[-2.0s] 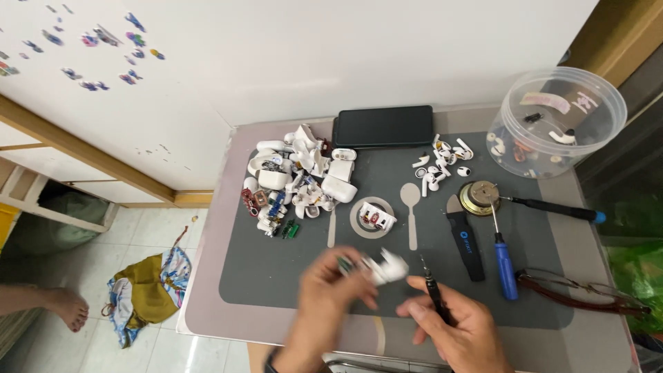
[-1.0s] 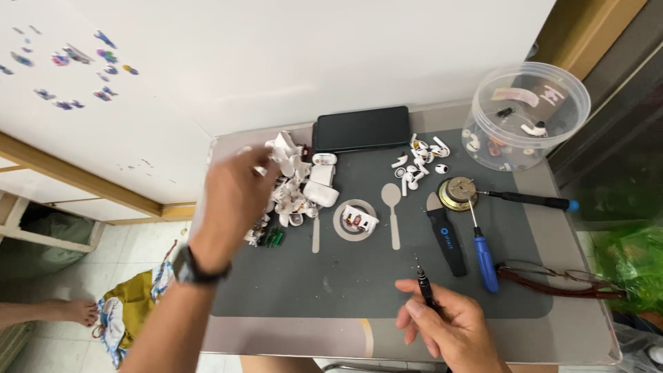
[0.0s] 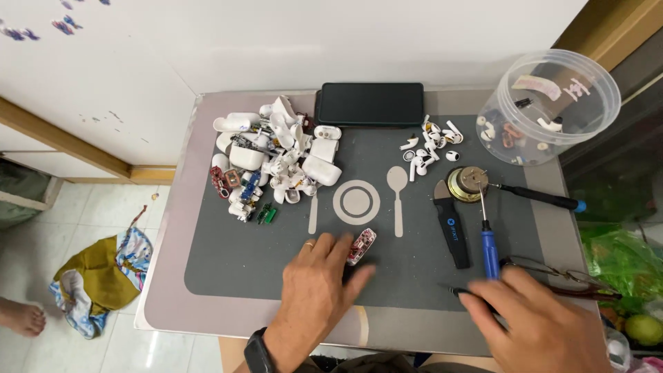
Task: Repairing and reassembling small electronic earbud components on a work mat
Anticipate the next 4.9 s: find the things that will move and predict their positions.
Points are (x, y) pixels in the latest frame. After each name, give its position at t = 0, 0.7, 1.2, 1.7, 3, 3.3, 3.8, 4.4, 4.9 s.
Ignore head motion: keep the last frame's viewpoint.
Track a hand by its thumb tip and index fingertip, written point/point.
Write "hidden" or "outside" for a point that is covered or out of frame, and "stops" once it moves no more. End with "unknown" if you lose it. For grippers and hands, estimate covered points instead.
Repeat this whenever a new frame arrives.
black precision screwdriver: (479, 298) (456, 284) (431, 277) (420, 271) (406, 270) (403, 270) (398, 271) (393, 272) hidden
white charging case inner frame: (363, 248) (374, 287) (374, 286) (374, 286) (375, 288) (372, 289) (375, 286) (374, 286) (366, 290)
red circuit board: (359, 248) (370, 289) (371, 288) (372, 286) (374, 287) (370, 288) (373, 286) (372, 286) (366, 288)
left hand: (371, 267)/(350, 241) (369, 299)/(363, 279) (370, 298)/(363, 279) (368, 298)/(363, 279) (368, 302)/(363, 280) (364, 300)/(364, 280) (367, 298)/(364, 279) stops
right hand: (470, 292)/(474, 296) (440, 263)/(464, 252) (414, 266)/(432, 255) (384, 261)/(415, 270) (380, 263)/(365, 239) (382, 270)/(349, 234) (382, 270)/(355, 243) (394, 288)/(356, 230) (382, 271)/(354, 239)

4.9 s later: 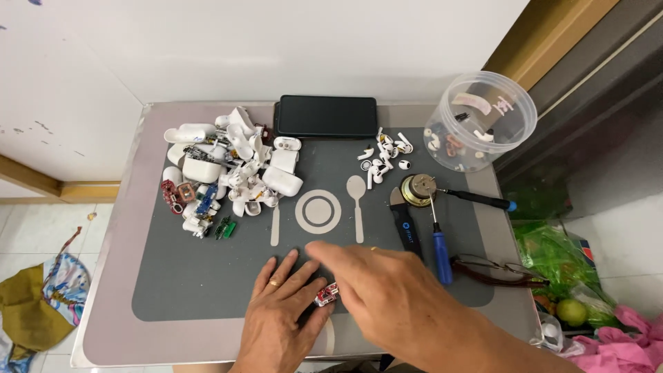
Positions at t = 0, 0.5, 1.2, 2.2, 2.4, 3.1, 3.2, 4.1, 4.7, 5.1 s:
black precision screwdriver: hidden hidden hidden hidden hidden (362, 271) (358, 275) (371, 274) (398, 277) (410, 303)
left hand: (330, 305)/(324, 281) (328, 304)/(324, 281) (328, 303)/(324, 281) (327, 304)/(324, 279) (329, 302)/(324, 280) (333, 305)/(324, 278) (332, 305)/(324, 277) (336, 308)/(324, 271) (336, 287)/(334, 282) (391, 215)/(378, 226)
right hand: (340, 275)/(311, 245) (337, 267)/(329, 248) (344, 281)/(321, 254) (355, 287)/(311, 257) (347, 275)/(319, 251) (349, 275)/(329, 239) (357, 281)/(321, 238) (369, 282)/(341, 238) (404, 284)/(401, 237) (425, 288)/(422, 273)

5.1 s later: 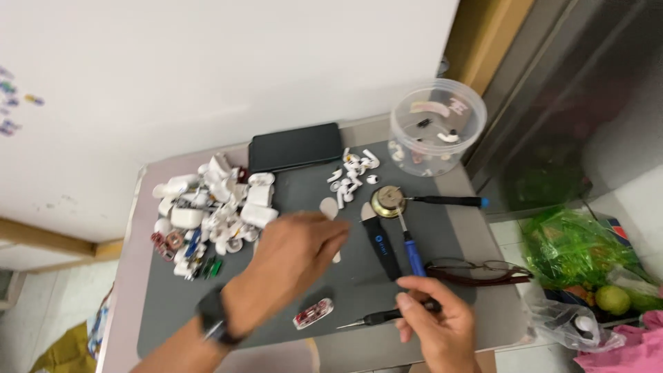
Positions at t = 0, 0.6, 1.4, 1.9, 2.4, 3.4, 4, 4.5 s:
black precision screwdriver: (388, 315) (377, 317) (315, 315) (291, 315) hidden hidden hidden hidden
white charging case inner frame: (314, 314) (314, 314) (304, 314) (298, 317) (293, 323) hidden hidden hidden
red circuit board: (312, 313) (312, 313) (303, 314) (297, 316) (292, 321) hidden hidden hidden
left hand: (342, 233)/(332, 245) (371, 195)/(375, 190) (296, 328)/(293, 310) (293, 328)/(291, 311) (294, 327)/(292, 307) (290, 326)/(293, 305) (296, 324)/(289, 294) (290, 327)/(292, 300)
right hand: (400, 298)/(398, 283) (390, 301)/(385, 283) (321, 302)/(314, 279) (296, 304)/(286, 282) (253, 301)/(253, 294) (246, 325)/(213, 318) (245, 324)/(215, 320) (248, 317)/(229, 315)

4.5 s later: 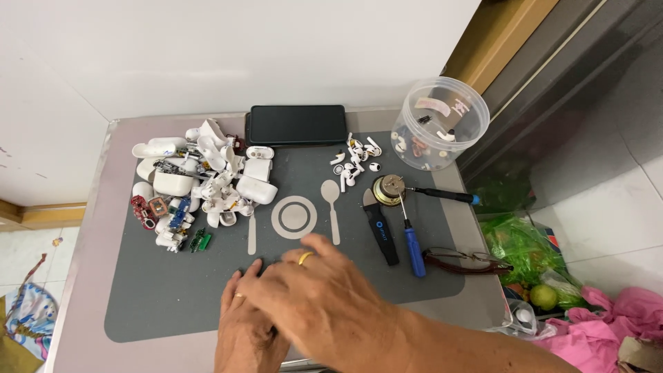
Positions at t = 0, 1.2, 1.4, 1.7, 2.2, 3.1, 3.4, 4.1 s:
left hand: (288, 309)/(290, 282) (291, 307)/(292, 277) (295, 306)/(295, 287) (299, 307)/(296, 295) (300, 311)/(296, 288) (301, 306)/(294, 299) (304, 307)/(300, 282) (303, 310)/(300, 285)
right hand: (277, 293)/(254, 289) (296, 303)/(265, 303) (290, 294)/(257, 280) (284, 291)/(258, 278) (283, 292)/(261, 273) (287, 292)/(252, 281) (287, 296)/(268, 290) (283, 291)/(261, 265)

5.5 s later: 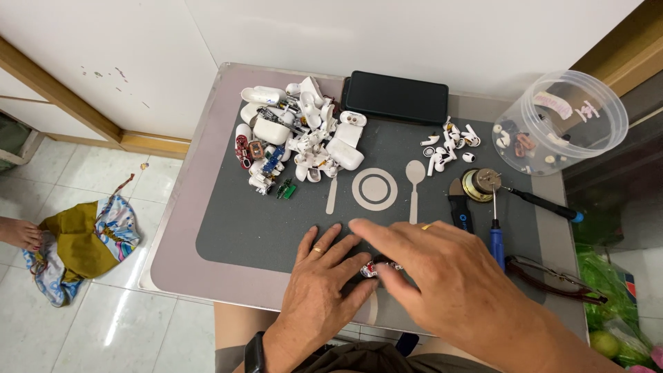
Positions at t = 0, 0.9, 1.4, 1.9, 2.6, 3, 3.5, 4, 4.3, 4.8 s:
black precision screwdriver: hidden (390, 257) (412, 259) (460, 298) stops
left hand: (374, 280)/(369, 258) (373, 283)/(367, 259) (363, 272)/(366, 267) (441, 203)/(433, 203) (466, 173)/(468, 174) (490, 166)/(478, 168) (482, 179)/(483, 175) (481, 172)/(478, 182) (491, 167)/(479, 182) (481, 184)/(471, 187)
right hand: (380, 268)/(353, 221) (393, 258)/(366, 216) (400, 263)/(385, 223) (477, 288)/(476, 269) (468, 286)/(470, 265) (467, 286)/(466, 265) (472, 286)/(469, 265) stops

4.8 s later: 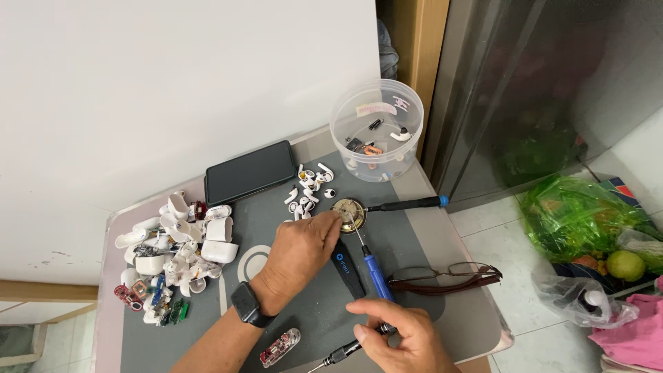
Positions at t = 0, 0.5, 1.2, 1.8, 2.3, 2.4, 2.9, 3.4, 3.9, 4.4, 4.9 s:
black precision screwdriver: (350, 348) (350, 347) (349, 347) (350, 348) (366, 341) (364, 338) (333, 315) (286, 337) (285, 329) (296, 317) (311, 309)
white charging case inner frame: (281, 348) (281, 348) (281, 348) (281, 348) (281, 348) (281, 348) (262, 344) (281, 344) (283, 343) (295, 327) (308, 323)
red circuit board: (279, 347) (279, 347) (279, 347) (279, 347) (279, 347) (279, 347) (249, 350) (248, 357) (250, 344) (244, 333) (159, 294)
left hand: (336, 220)/(330, 228) (336, 224)/(338, 214) (333, 230)/(337, 229) (331, 224)/(335, 219) (248, 297)/(245, 308) outside/(247, 319) (237, 363)/(237, 346) outside/(241, 370) (241, 362)/(240, 350) (218, 344)/(243, 324) (151, 306)/(154, 287)
right hand: (359, 330)/(349, 311) (358, 330)/(349, 311) (358, 330)/(349, 311) (358, 330)/(351, 312) (375, 328)/(369, 302) (374, 323)/(369, 298) (347, 338)/(331, 296) (269, 358)/(272, 360) (269, 348)/(268, 343) (284, 336)/(283, 349) (299, 330)/(296, 330)

